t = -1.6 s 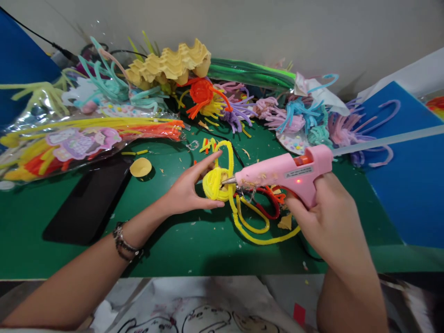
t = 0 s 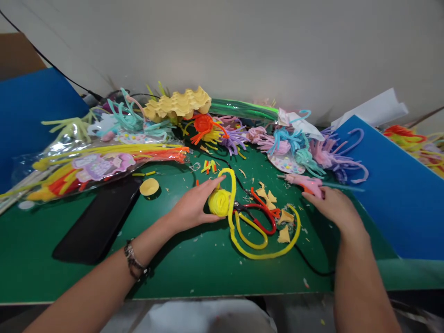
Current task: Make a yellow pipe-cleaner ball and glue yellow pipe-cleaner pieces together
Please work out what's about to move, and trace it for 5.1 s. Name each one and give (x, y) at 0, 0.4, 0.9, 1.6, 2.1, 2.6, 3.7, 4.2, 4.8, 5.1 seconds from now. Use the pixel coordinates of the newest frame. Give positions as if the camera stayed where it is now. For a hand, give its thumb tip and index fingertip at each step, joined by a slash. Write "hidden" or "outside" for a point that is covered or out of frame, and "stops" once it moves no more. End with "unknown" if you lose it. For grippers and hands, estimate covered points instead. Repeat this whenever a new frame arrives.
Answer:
yellow pipe-cleaner ball with loose tail: (219, 203) (225, 213) (226, 206) (222, 195) (218, 190) (220, 196) (204, 179) (204, 177) (216, 185) (216, 184)
left hand: (222, 216)/(225, 178) (218, 216)/(236, 200) (227, 220)/(231, 181) (229, 208)/(220, 187) (225, 203)/(216, 186) (232, 206)/(224, 192) (203, 175)/(207, 175) (203, 173)/(208, 174) (214, 186)/(220, 186) (213, 179)/(217, 185)
right hand: (305, 195)/(313, 196) (236, 202)/(238, 178) (250, 190)/(243, 190) (239, 199)/(233, 197) (230, 206)/(223, 207) (228, 203)/(220, 204) (230, 201)/(222, 192) (236, 193)/(239, 191) (224, 207)/(218, 206) (224, 205)/(222, 201)

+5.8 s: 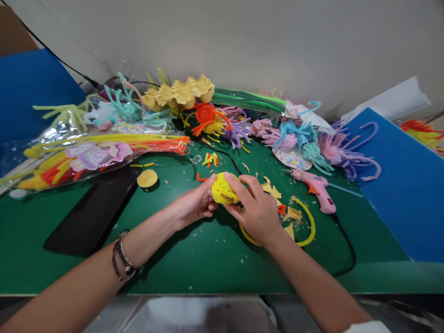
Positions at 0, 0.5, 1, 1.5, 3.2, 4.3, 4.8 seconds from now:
yellow pipe-cleaner ball with loose tail: (225, 190) (225, 193) (225, 194) (228, 206) (216, 185) stops
pink hot glue gun: (316, 185) (316, 185) (316, 185) (316, 185) (333, 152) (286, 154) (292, 155)
left hand: (220, 173)/(227, 196) (232, 217)/(227, 157) (226, 204)/(229, 163) (231, 209)/(235, 170) (218, 196)/(217, 150) (224, 208)/(216, 150) (220, 202)/(217, 151)
right hand: (225, 199)/(222, 177) (215, 206)/(225, 179) (217, 206)/(221, 180) (255, 180)/(249, 173) (318, 176)/(326, 164) (289, 183)/(301, 153) (299, 183)/(308, 153)

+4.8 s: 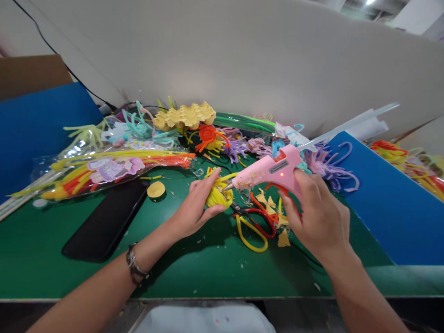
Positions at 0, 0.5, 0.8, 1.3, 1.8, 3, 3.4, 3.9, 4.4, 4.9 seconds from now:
yellow pipe-cleaner ball with loose tail: (220, 194) (219, 193) (218, 193) (218, 196) (220, 199) (224, 224) (223, 212) (217, 200) (215, 197) (216, 194)
pink hot glue gun: (276, 169) (277, 172) (277, 174) (281, 179) (351, 166) (292, 186) stops
left hand: (223, 207)/(220, 166) (221, 202)/(218, 165) (221, 203)/(218, 164) (220, 197)/(217, 167) (222, 200)/(221, 170) (231, 235)/(241, 193) (234, 232)/(242, 187) (227, 218)/(218, 186) (225, 207)/(214, 182) (220, 191)/(210, 178)
right hand: (284, 191)/(289, 168) (288, 193)/(289, 173) (289, 193)/(289, 173) (283, 195)/(295, 179) (352, 181)/(347, 177) (322, 195)/(324, 200) (244, 207)/(240, 211) (241, 213)/(237, 222) (234, 216)/(236, 229) (232, 211)/(227, 219)

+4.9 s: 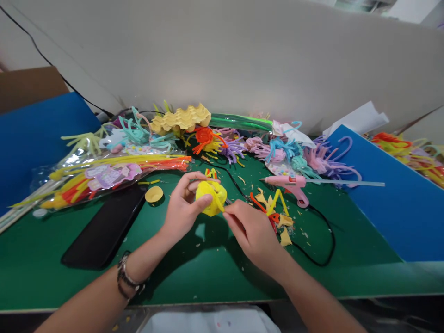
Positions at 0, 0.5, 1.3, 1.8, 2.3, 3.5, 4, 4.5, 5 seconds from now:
yellow pipe-cleaner ball with loose tail: (211, 197) (211, 193) (225, 200) (234, 218) (233, 234) (211, 235) (218, 207) (216, 205) (214, 203)
pink hot glue gun: (291, 185) (291, 185) (291, 185) (291, 185) (291, 185) (291, 185) (330, 180) (280, 197) (278, 196)
left hand: (214, 194)/(205, 180) (206, 180)/(205, 179) (215, 185)/(232, 190) (232, 230)/(242, 187) (232, 255)/(245, 198) (198, 260)/(230, 196) (222, 221)/(222, 178) (223, 218)/(223, 173) (221, 217)/(221, 172)
right hand: (228, 213)/(224, 221) (220, 218)/(217, 204) (225, 211)/(227, 201) (229, 224)/(226, 212) (253, 220)/(249, 216) (290, 196)/(295, 189) (295, 188)/(311, 198) (268, 203)/(271, 204) (271, 203)/(270, 202)

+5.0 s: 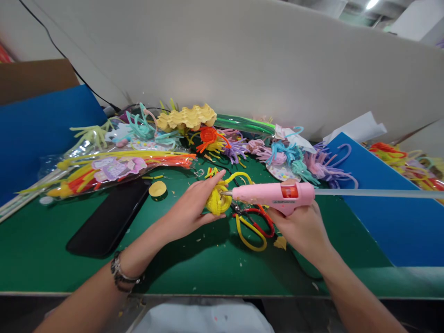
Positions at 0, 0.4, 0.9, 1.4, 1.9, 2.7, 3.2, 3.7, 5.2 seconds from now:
yellow pipe-cleaner ball with loose tail: (218, 199) (217, 198) (217, 197) (216, 197) (217, 197) (219, 203) (226, 215) (222, 204) (219, 198)
pink hot glue gun: (280, 195) (279, 196) (279, 199) (278, 203) (279, 209) (305, 189) (307, 193) stops
left hand: (224, 213)/(227, 170) (222, 212)/(224, 170) (221, 211)/(223, 169) (221, 209)/(222, 168) (221, 210)/(224, 170) (221, 216)/(226, 174) (222, 225)/(239, 189) (221, 212)/(230, 189) (229, 210)/(213, 188)
right hand: (272, 202)/(271, 201) (274, 203)/(271, 201) (271, 207)/(272, 203) (271, 208)/(274, 212) (274, 208)/(279, 208) (299, 200)/(301, 195) (251, 203)/(243, 184) (242, 208)/(236, 213) (228, 220)/(225, 228)

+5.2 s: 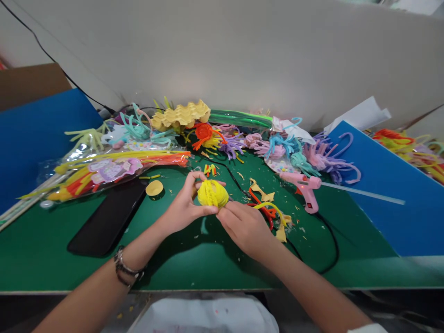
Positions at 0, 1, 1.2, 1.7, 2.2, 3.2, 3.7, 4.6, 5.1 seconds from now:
yellow pipe-cleaner ball with loose tail: (212, 194) (210, 192) (205, 189) (215, 197) (227, 200) (229, 218) (225, 229) (221, 236) (226, 221)
left hand: (221, 206)/(206, 185) (205, 184)/(210, 173) (200, 181)/(212, 181) (208, 187)/(221, 186) (215, 190)/(215, 169) (240, 238)/(240, 201) (228, 251)/(240, 224) (228, 251)/(238, 234) (233, 241)/(232, 207)
right hand: (221, 216)/(220, 224) (215, 216)/(213, 203) (213, 215)/(217, 193) (215, 210)/(222, 185) (227, 214)/(232, 188) (225, 225)/(233, 204) (258, 200)/(253, 204) (233, 242)/(226, 245) (301, 196)/(324, 193)

